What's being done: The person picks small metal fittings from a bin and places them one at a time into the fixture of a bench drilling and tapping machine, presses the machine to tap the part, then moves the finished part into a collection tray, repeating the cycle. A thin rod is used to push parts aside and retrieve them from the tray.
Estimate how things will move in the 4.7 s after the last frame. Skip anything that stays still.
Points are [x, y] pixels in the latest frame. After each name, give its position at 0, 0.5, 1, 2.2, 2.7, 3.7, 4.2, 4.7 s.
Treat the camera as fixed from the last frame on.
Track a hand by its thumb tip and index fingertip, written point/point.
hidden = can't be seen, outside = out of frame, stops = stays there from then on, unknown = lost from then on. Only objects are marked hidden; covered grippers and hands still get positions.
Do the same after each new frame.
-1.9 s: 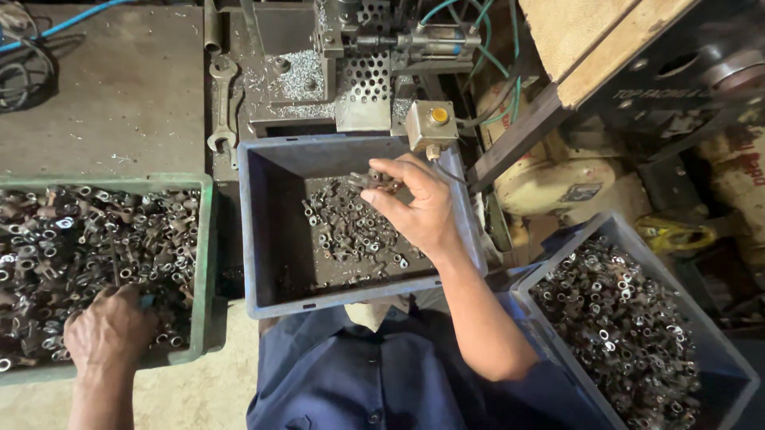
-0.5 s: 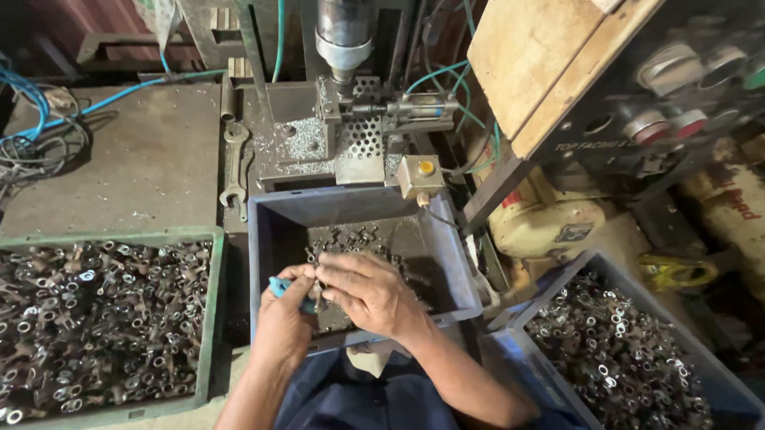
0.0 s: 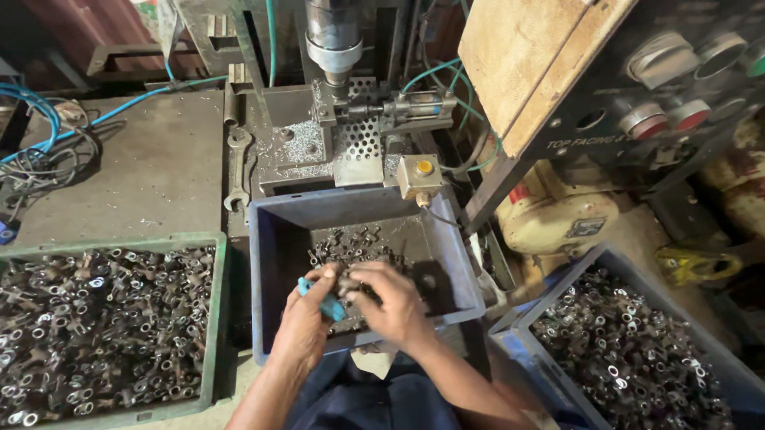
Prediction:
thin rod with blue handle: [320, 300] [307, 138] [339, 122] [193, 322] [172, 324] [107, 309] [306, 260] [297, 259]
small metal fitting: [347, 284] [416, 273] [411, 280] [358, 120] [345, 111] stops
small metal fitting: hidden hidden hidden hidden hidden hidden [318, 275] [405, 260]
left hand: [328, 276]/[332, 270] [305, 147]/[303, 137] [315, 119]/[310, 123] [206, 357]/[196, 326] [184, 341]/[177, 330] [135, 330]/[131, 324] [316, 291]/[310, 274] [306, 285]/[304, 275]
right hand: [354, 293]/[358, 273] [414, 285]/[414, 268] [421, 284]/[414, 277] [367, 119]/[367, 118] [386, 147]/[389, 133] [398, 286]/[402, 263] [327, 279]/[317, 276] [409, 254]/[405, 246]

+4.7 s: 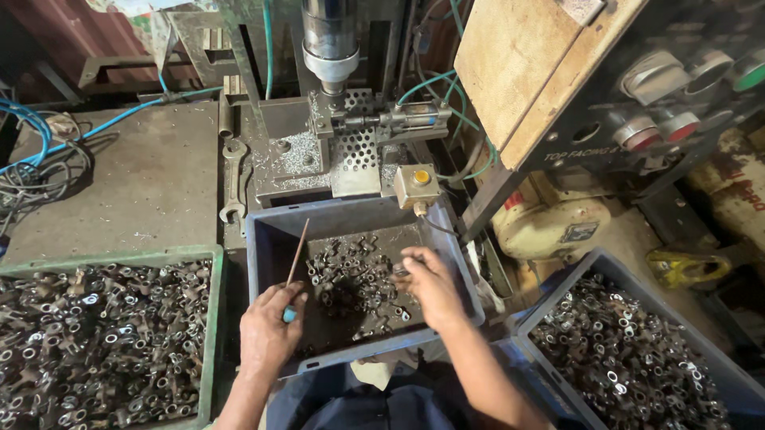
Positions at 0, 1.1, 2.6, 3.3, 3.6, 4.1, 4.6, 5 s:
thin rod with blue handle: [294, 270] [290, 279] [334, 131] [340, 130] [281, 164] [132, 351] [142, 354] [158, 364]
small metal fitting: [402, 269] [453, 249] [445, 257] [444, 259] [443, 250] [352, 147] [344, 129] [338, 123]
left hand: [303, 296]/[301, 285] [294, 300]/[283, 280] [310, 129]/[308, 132] [316, 136]/[314, 133] [285, 181]/[282, 168] [141, 376]/[139, 356] [162, 386]/[157, 374] [169, 382]/[162, 375]
right hand: [405, 263]/[401, 254] [453, 261]/[458, 249] [448, 269]/[449, 259] [447, 269]/[449, 260] [444, 254]/[444, 246] [366, 148]/[366, 145] [359, 130]/[357, 127] [418, 183]/[425, 174]

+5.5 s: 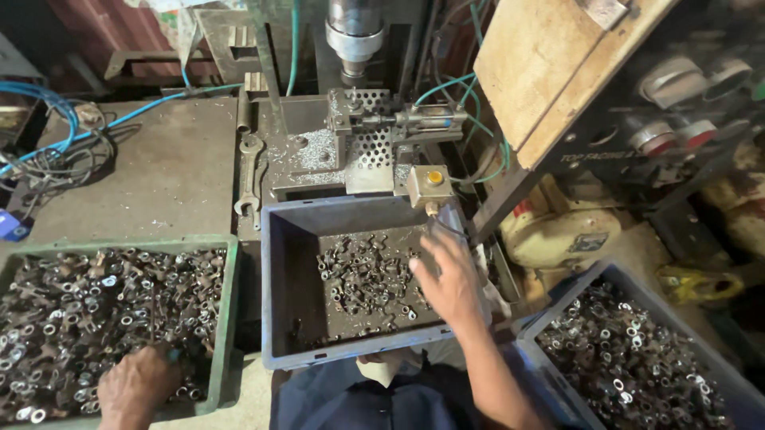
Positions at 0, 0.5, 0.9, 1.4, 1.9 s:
thin rod with blue handle: [155, 334] [117, 320] [279, 262] [281, 255] [288, 262]
small metal fitting: hidden hidden [323, 298] [425, 271] [474, 266]
left hand: [174, 360]/[166, 359] [155, 346]/[154, 340] [313, 294]/[307, 288] [307, 285]/[302, 273] [308, 291]/[304, 277]
right hand: [415, 261]/[427, 238] [409, 296]/[412, 277] [324, 321]/[323, 288] [420, 278]/[420, 265] [465, 271]/[473, 256]

